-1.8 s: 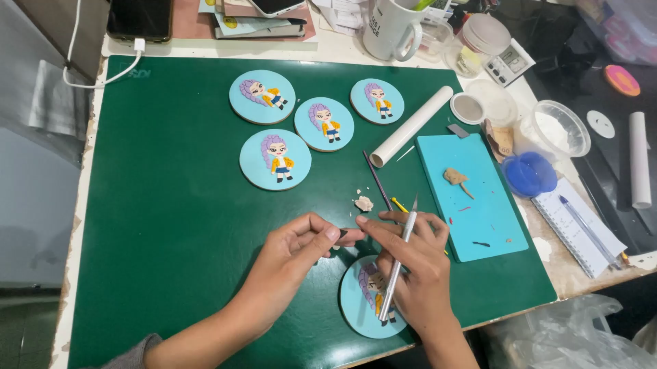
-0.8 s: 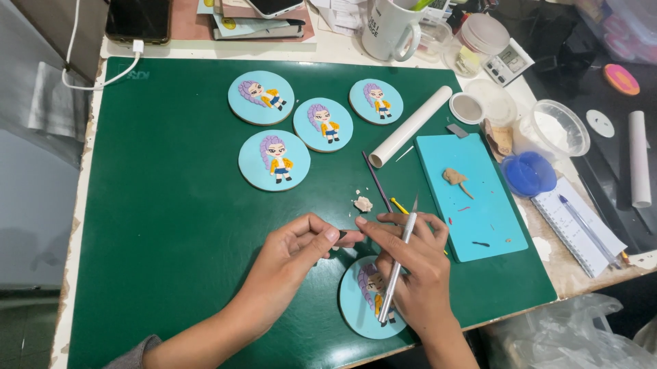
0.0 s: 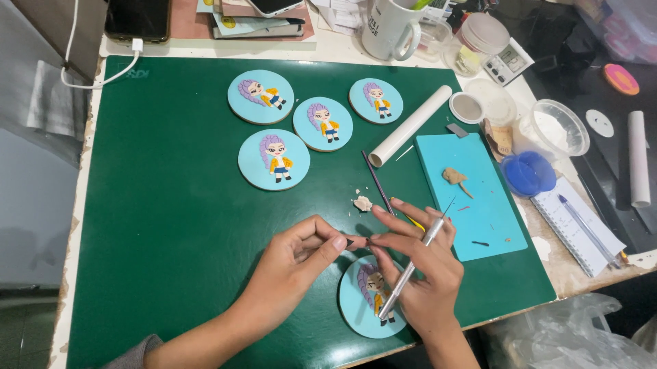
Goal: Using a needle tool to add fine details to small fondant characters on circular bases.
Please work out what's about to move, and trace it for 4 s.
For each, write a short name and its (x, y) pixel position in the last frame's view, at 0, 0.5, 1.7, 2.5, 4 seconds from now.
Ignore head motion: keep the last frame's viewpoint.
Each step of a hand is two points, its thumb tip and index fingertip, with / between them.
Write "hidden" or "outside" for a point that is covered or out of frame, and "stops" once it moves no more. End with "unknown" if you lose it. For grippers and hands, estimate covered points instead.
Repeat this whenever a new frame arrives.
silver craft knife: (414, 262) (410, 263) (416, 313) (410, 311) (415, 309)
tiny black fondant strand: (352, 241) (364, 245) (359, 265) stops
left hand: (344, 238)/(344, 252) (351, 250)/(348, 257) (353, 270)/(345, 271) stops
right hand: (372, 245)/(375, 244) (372, 243)/(375, 248) (387, 289)/(381, 290) (383, 288)/(373, 287) (390, 285)/(381, 284)

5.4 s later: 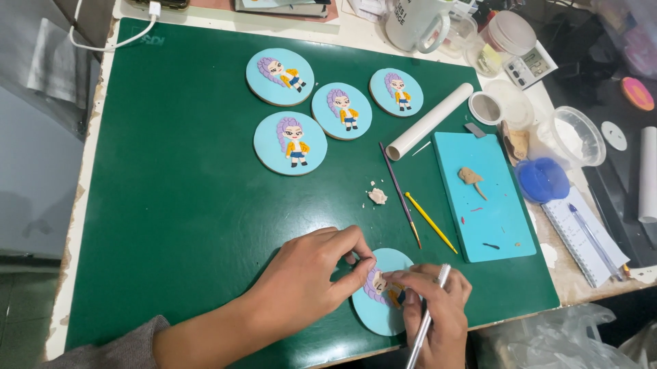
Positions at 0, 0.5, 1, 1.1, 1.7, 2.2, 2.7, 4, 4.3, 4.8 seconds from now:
right hand: (411, 289)/(397, 277) (414, 293)/(401, 282) (412, 292)/(398, 279) (412, 290)/(397, 276) (413, 292)/(396, 281) (409, 291)/(397, 277) (411, 292)/(402, 279) (405, 302)/(406, 282) (402, 301)/(401, 281) (397, 300)/(393, 280)

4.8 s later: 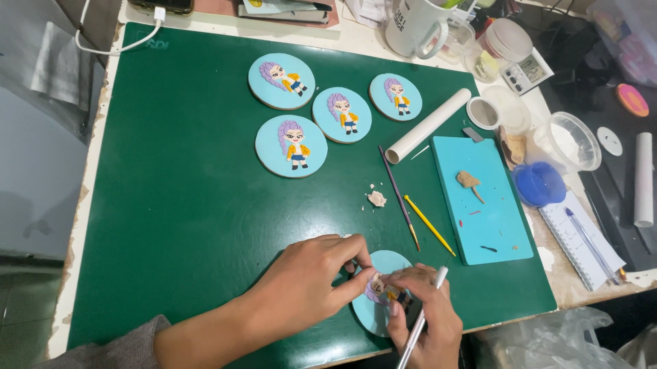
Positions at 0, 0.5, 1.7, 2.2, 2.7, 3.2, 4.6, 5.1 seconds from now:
right hand: (396, 301)/(392, 282) (402, 300)/(402, 283) (398, 301)/(398, 281) (398, 299)/(398, 281) (398, 299)/(400, 281) (396, 297)/(397, 281) (406, 292)/(397, 284) (408, 295)/(401, 283)

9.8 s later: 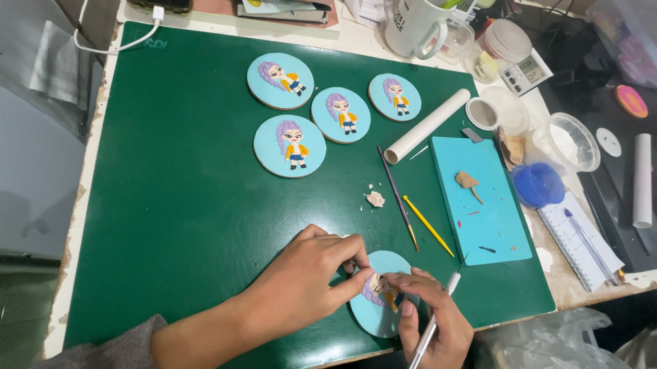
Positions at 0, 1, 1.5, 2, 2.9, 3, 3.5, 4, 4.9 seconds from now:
silver craft knife: (435, 318) (435, 319) (434, 316) (435, 318) (436, 319) (445, 318) (439, 247) (474, 281) (440, 311)
thin purple paintbrush: (397, 197) (397, 197) (397, 197) (397, 197) (397, 197) (397, 197) (398, 195) (484, 261) (471, 301)
left hand: (370, 276)/(360, 275) (371, 278)/(359, 277) (370, 277)/(359, 276) (370, 277)/(359, 276) (370, 277)/(359, 276) (368, 276)/(359, 275) (372, 277)/(365, 275) (375, 291)/(369, 290) (372, 282)/(368, 280)
right hand: (410, 301)/(402, 289) (412, 300)/(401, 290) (411, 300)/(400, 286) (411, 302)/(399, 290) (414, 303)/(399, 293) (423, 305)/(407, 292) (410, 235)/(416, 237) (447, 260)/(456, 279) (406, 287)/(402, 285)

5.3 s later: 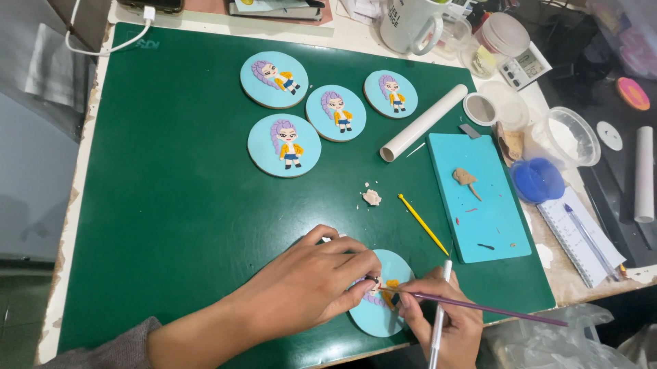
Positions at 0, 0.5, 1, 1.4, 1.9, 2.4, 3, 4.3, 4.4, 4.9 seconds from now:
silver craft knife: (440, 312) (440, 310) (467, 298) (465, 276) (447, 312) (442, 311) (435, 313) (440, 320) (453, 328) (439, 330)
thin purple paintbrush: (473, 305) (472, 303) (478, 247) (422, 219) (442, 212) stops
right hand: (404, 291)/(400, 287) (404, 292)/(400, 290) (446, 266)/(445, 283) (434, 255)/(441, 250) (429, 300)/(406, 288) (424, 302)/(401, 287) (417, 304)/(390, 284) (415, 295)/(412, 287) (418, 301)/(414, 296) (408, 305)/(403, 301)

